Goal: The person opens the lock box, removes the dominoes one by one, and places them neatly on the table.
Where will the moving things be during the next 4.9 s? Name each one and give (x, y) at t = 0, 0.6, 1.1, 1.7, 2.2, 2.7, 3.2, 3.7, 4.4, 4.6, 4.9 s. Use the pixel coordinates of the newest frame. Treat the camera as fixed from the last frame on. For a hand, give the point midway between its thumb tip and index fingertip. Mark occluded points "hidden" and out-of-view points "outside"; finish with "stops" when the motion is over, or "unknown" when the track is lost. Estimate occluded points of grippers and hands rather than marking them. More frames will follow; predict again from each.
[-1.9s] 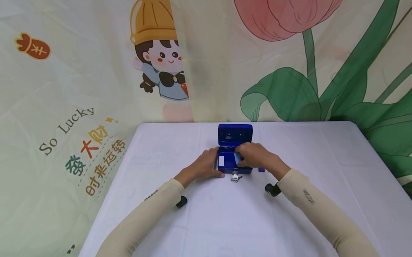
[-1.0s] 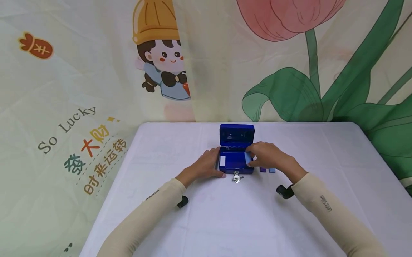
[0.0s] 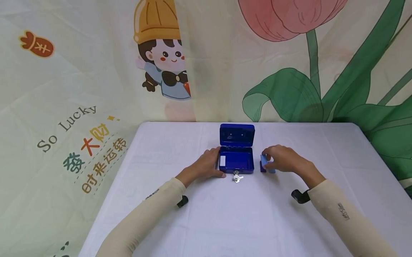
light blue domino: (265, 161) (272, 163) (277, 165) (279, 166) stops
right hand: (251, 161) (260, 163) (264, 165) (265, 167) (266, 168) (266, 168) (266, 166) (257, 161) (227, 158) (221, 159) (216, 160)

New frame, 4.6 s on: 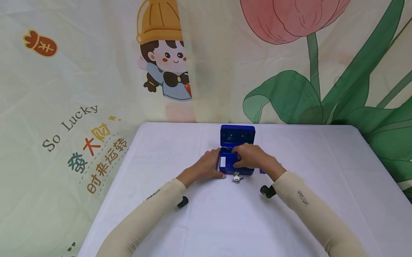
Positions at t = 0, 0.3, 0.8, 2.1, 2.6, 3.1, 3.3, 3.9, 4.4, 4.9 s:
white domino: (223, 162) (223, 162) (223, 162) (224, 160) (226, 160) (227, 159) (228, 158) (234, 156) (241, 155) (252, 155)
right hand: (222, 160) (216, 160) (213, 161) (210, 161) (213, 161) (214, 161) (215, 161) (220, 159) (227, 157) (238, 157)

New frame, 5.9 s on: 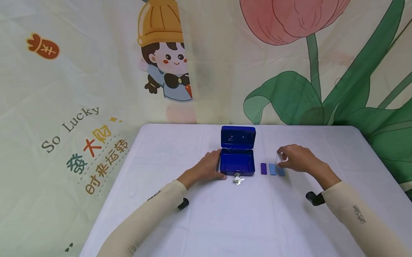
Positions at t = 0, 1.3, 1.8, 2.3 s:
white domino: (281, 157) (289, 168) stops
right hand: (266, 161) (274, 170) stops

